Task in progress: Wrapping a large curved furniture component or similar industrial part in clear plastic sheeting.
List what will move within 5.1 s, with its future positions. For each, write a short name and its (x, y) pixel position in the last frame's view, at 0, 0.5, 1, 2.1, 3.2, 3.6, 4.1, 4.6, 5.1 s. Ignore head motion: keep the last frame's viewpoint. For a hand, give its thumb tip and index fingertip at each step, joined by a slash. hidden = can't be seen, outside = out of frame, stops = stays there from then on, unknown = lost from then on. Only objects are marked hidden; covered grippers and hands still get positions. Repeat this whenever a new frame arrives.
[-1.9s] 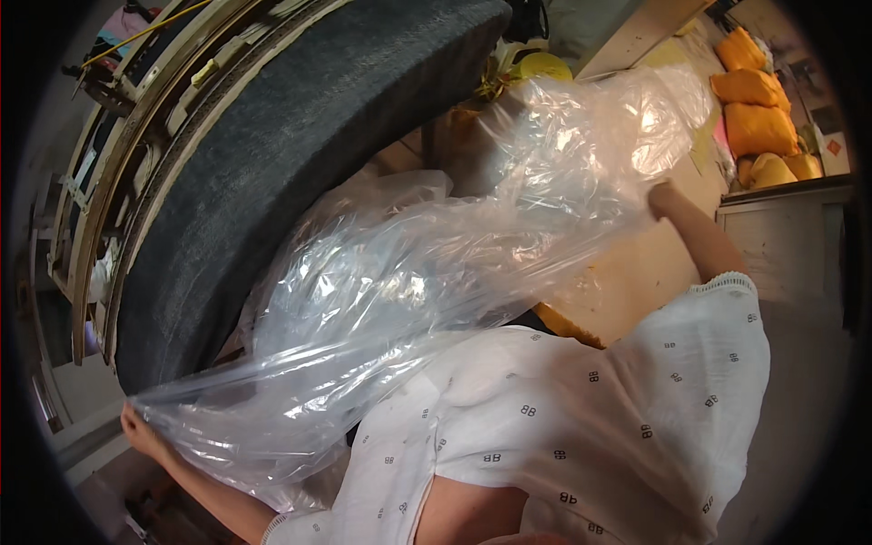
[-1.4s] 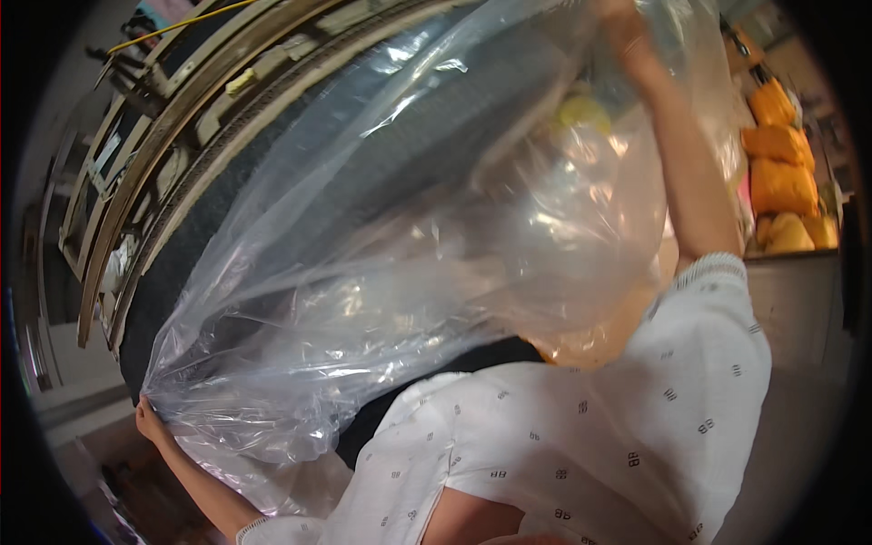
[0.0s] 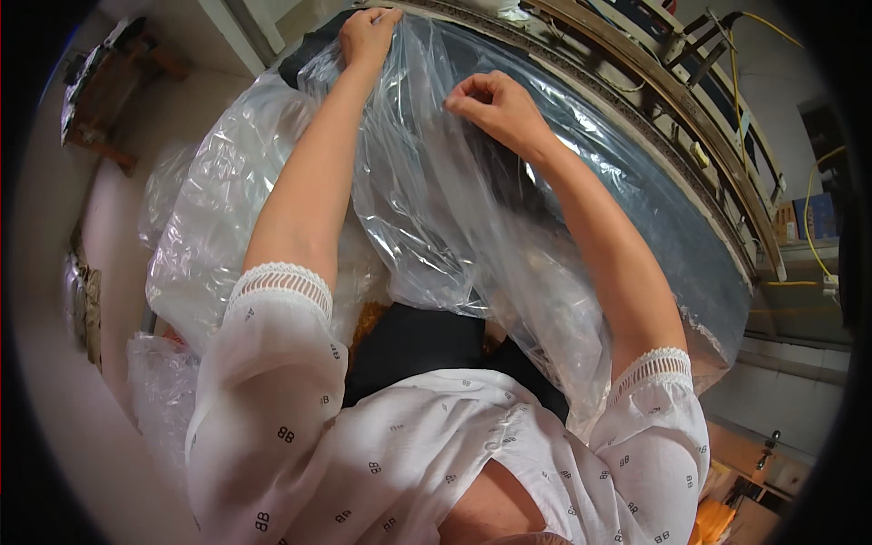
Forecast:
large clear plastic sheet: (511, 218) (521, 231) (587, 288) (618, 290) (621, 273) (588, 240) (589, 228) (592, 229) (597, 240)
left hand: (404, 12)/(390, 12) (399, 12)/(389, 11) (380, 8)/(371, 7) (323, 8)/(317, 10) (219, 60)/(225, 55) (312, 5)/(310, 5) outside outside outside
right hand: (464, 98)/(471, 94) (581, 364)/(572, 368) (670, 424)/(666, 426) (754, 327)/(746, 331) (764, 296)/(761, 293) (747, 268)/(743, 268) (747, 262)/(749, 273) (759, 273)/(753, 278) (743, 297)/(735, 312)

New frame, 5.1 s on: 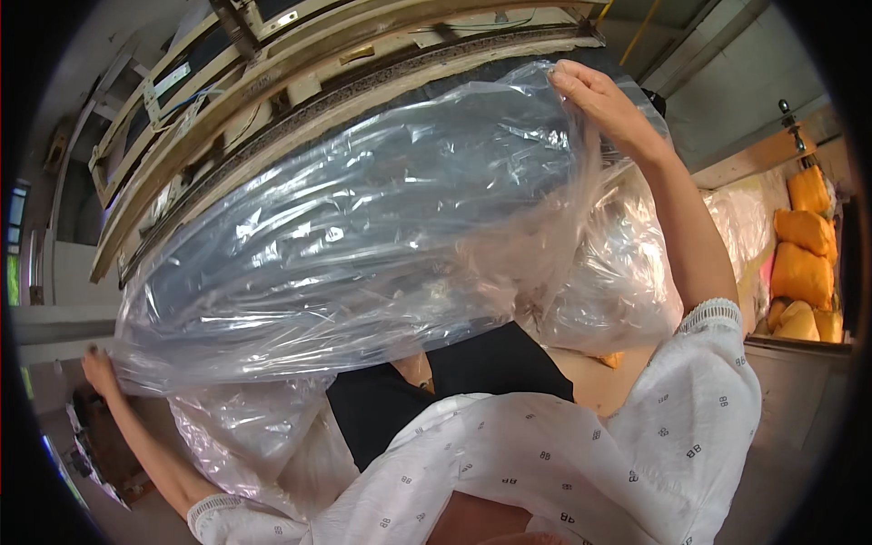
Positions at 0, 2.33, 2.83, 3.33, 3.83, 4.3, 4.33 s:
large clear plastic sheet: (375, 238) (412, 268) (330, 290) (283, 292) (288, 319) (395, 265) (402, 260)
left hand: (97, 330)/(90, 327) (148, 307)/(150, 304) (147, 286)/(146, 287) (147, 280)/(146, 281) (145, 278)/(145, 278) (148, 296)/(148, 295) (148, 300)/(149, 299)
right hand: (559, 78)/(576, 99) (636, 81)/(637, 73) (351, 101)/(352, 96) (160, 274)/(170, 271) (392, 425)/(353, 410) (637, 190)/(613, 182) (646, 195)/(618, 188)

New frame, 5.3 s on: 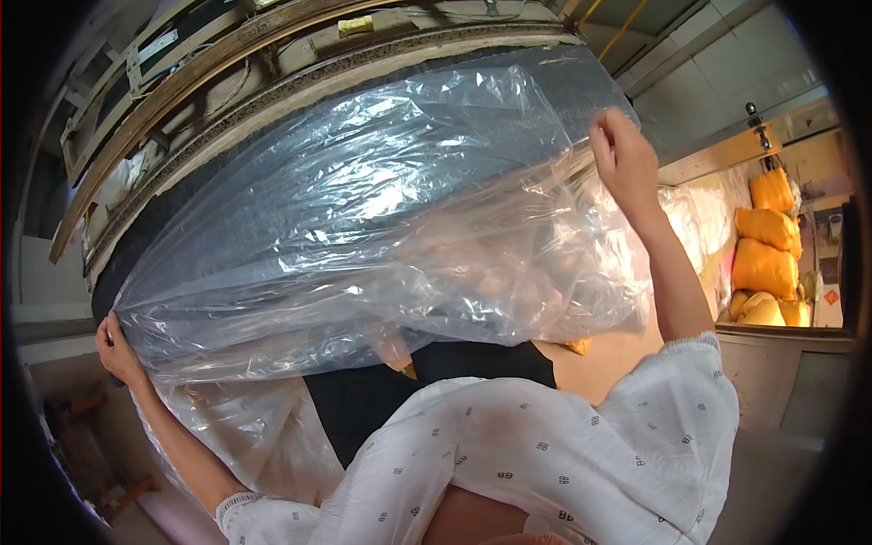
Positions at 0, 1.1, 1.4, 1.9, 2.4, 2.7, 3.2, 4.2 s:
large clear plastic sheet: (388, 238) (393, 249) (403, 260) (369, 232) (354, 206) (352, 211) (348, 201) (418, 269)
left hand: (111, 317)/(109, 319) (88, 355)/(88, 351) (102, 435)/(101, 433) (75, 405)/(73, 387) (97, 242)/(97, 241) (95, 244)/(99, 250) (84, 274)/(88, 267) (130, 460)/(123, 453)
right hand: (594, 131)/(599, 126) (529, 104)/(522, 91) (510, 81)/(521, 73) outside (514, 26)/(518, 26) (520, 24)/(534, 24) (547, 12)/(545, 23) (480, 139)/(474, 123)

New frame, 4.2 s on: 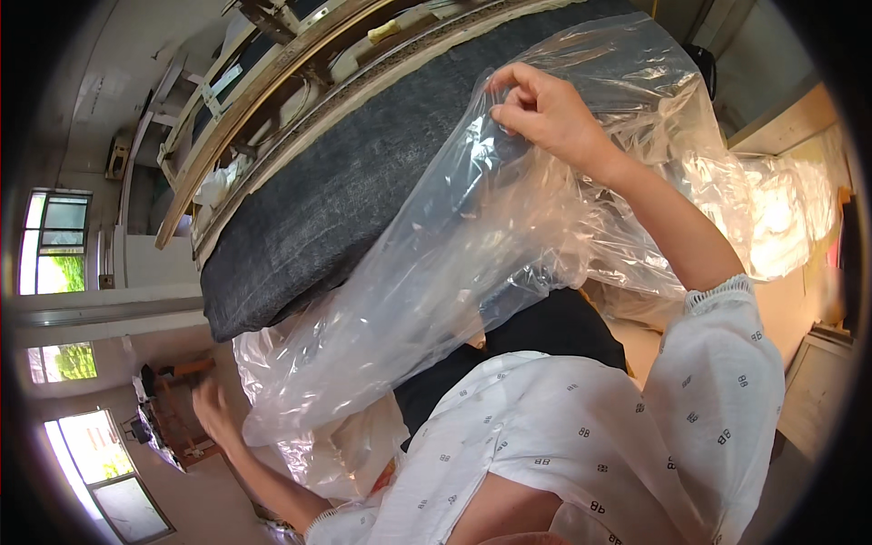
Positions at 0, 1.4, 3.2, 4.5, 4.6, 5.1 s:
large clear plastic sheet: (470, 238) (490, 231) (376, 243) (472, 212) (489, 199) (494, 206)
left hand: (216, 390)/(211, 384) (223, 217)/(225, 215) (203, 264)/(205, 261) (209, 266)/(208, 268) (202, 291)/(201, 292) (199, 325)/(199, 328)
right hand: (502, 112)/(498, 98) (716, 216)/(716, 211) (246, 219)/(250, 221) unknown

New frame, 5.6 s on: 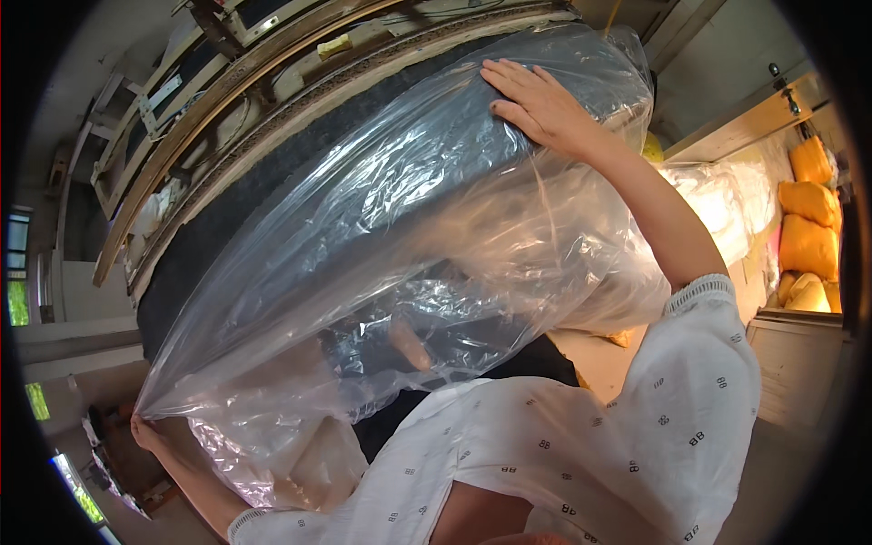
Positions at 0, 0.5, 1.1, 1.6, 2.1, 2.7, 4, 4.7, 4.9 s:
large clear plastic sheet: (409, 245) (412, 251) (334, 264) (332, 242) (323, 246) (386, 217) (360, 304) (341, 276) (330, 243)
left hand: (135, 410)/(135, 405) (173, 477)/(170, 470) (139, 309)/(140, 308) (137, 270)/(137, 272) (126, 302)/(131, 299) (114, 360)/(109, 361) (223, 424)/(220, 426) (190, 411)/(190, 400) (152, 302)/(158, 298)
right hand: (504, 109)/(492, 72) (485, 56)/(482, 48) (572, 13)/(574, 11) outside/(581, 3) outside/(597, 4) (565, 73)/(569, 50) (448, 132)/(438, 95) (425, 13)/(422, 20) (457, 16)/(460, 17)

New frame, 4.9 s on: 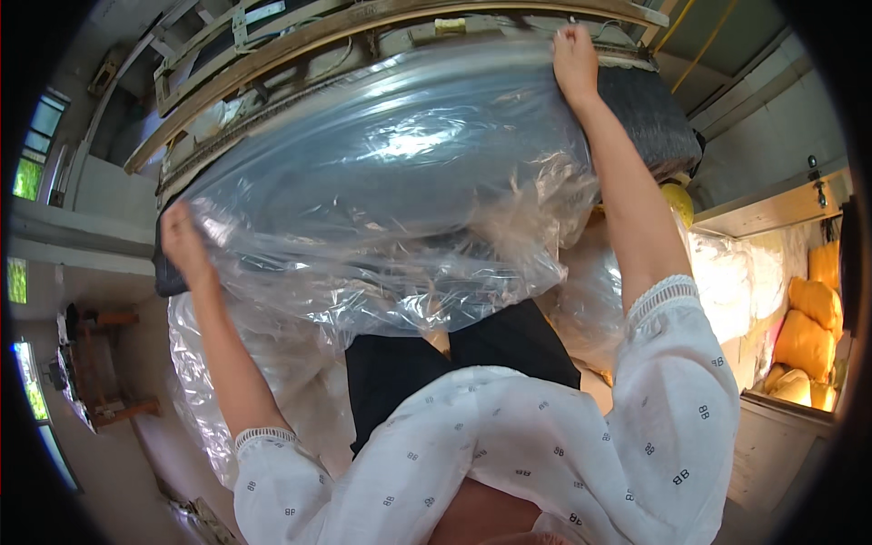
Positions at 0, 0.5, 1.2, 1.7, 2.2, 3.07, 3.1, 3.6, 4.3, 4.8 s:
large clear plastic sheet: (395, 198) (403, 175) (401, 170) (419, 207) (409, 213) (373, 352) (378, 348) (374, 264) (426, 196) (473, 180)
left hand: (180, 207)/(187, 207) (221, 132)/(222, 139) (203, 154)/(206, 160) (200, 220)/(193, 213) (480, 278)/(482, 263) (474, 266)/(487, 199) (485, 284)/(496, 218) (134, 176)/(142, 173) (135, 285)/(134, 291) (294, 163)/(292, 152)
right hand: (557, 38)/(558, 40) (563, 43)/(573, 44) (564, 45)/(578, 56) (546, 103)/(560, 97) (548, 102)/(555, 103) (540, 266)/(551, 244) (541, 273)/(552, 249) (660, 233)/(656, 219) (616, 89)/(627, 69) (628, 90)/(641, 76)

